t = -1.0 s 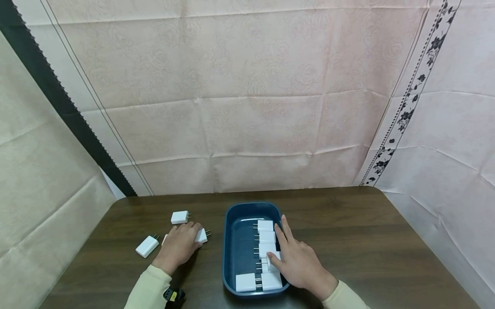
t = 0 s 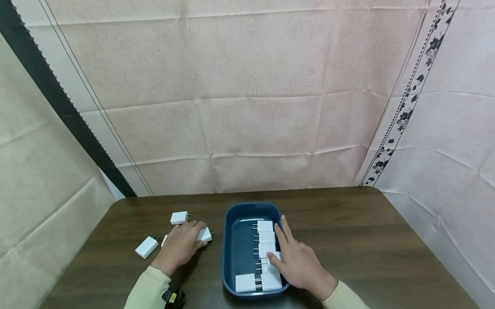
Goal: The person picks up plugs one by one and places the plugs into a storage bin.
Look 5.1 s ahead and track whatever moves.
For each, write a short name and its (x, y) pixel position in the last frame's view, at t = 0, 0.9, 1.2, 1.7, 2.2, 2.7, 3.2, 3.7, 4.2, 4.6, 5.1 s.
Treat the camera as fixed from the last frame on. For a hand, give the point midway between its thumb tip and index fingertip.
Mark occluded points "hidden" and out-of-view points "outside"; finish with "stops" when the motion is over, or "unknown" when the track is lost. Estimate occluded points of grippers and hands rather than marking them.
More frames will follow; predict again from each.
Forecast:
white plug adapter: (203, 235) (206, 232) (208, 231) (217, 234) (221, 236) (224, 239) (228, 242) (232, 244) (236, 248) (238, 252) (239, 256)
left hand: (205, 234) (208, 230) (210, 229) (220, 233) (224, 235) (227, 238) (231, 240) (234, 242) (239, 247) (242, 252) (244, 256)

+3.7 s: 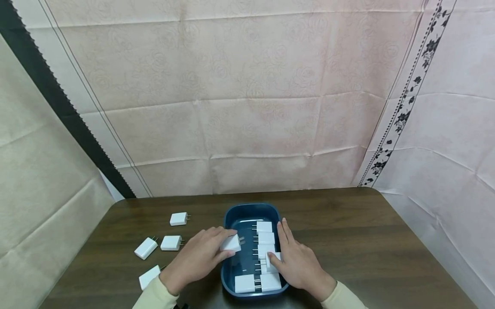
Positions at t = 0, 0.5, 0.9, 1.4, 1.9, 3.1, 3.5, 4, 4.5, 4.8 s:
white plug adapter: (231, 245) (235, 248) (237, 252) (238, 257) (238, 260) (239, 265) stops
left hand: (234, 243) (239, 247) (241, 252) (244, 257) (242, 261) (242, 267) (243, 268) (243, 271) (242, 269) (242, 267)

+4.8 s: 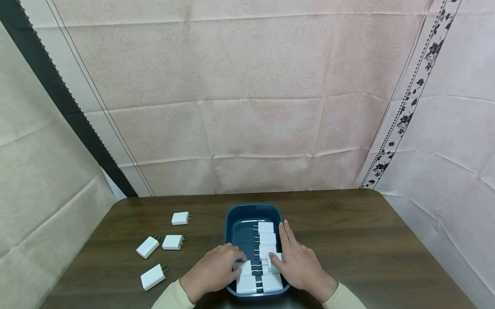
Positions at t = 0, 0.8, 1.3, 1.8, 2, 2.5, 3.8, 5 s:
left hand: (244, 267) (244, 265) (242, 262) (238, 251) (234, 245) (219, 236) (183, 234) (180, 245)

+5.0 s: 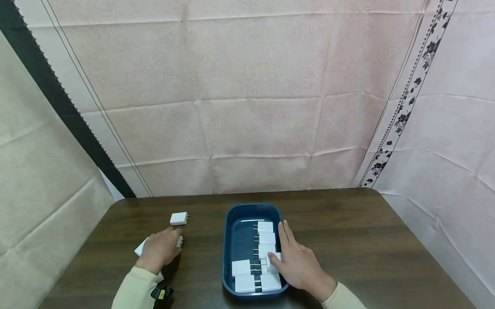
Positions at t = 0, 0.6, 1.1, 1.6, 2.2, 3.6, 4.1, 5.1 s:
white plug adapter: (178, 241) (179, 240) (182, 238) (185, 235) (198, 234) (226, 243) (232, 244) (236, 247)
left hand: (179, 245) (180, 244) (183, 239) (187, 235) (201, 234) (233, 241) (238, 242) (238, 246)

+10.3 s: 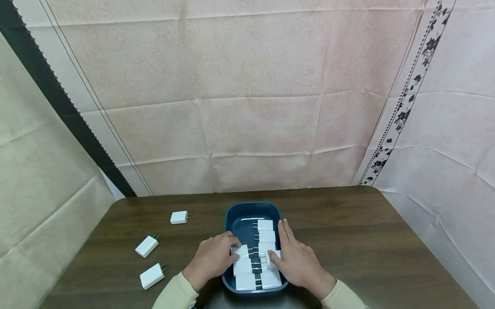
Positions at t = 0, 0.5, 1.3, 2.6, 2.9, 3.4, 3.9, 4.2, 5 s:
white plug adapter: (152, 276) (152, 276) (152, 276) (152, 276) (152, 276) (155, 275) (158, 273) (160, 273) (162, 272)
left hand: (238, 253) (238, 254) (234, 247) (214, 248) (203, 252) (177, 260) (167, 266) (161, 271) (163, 273)

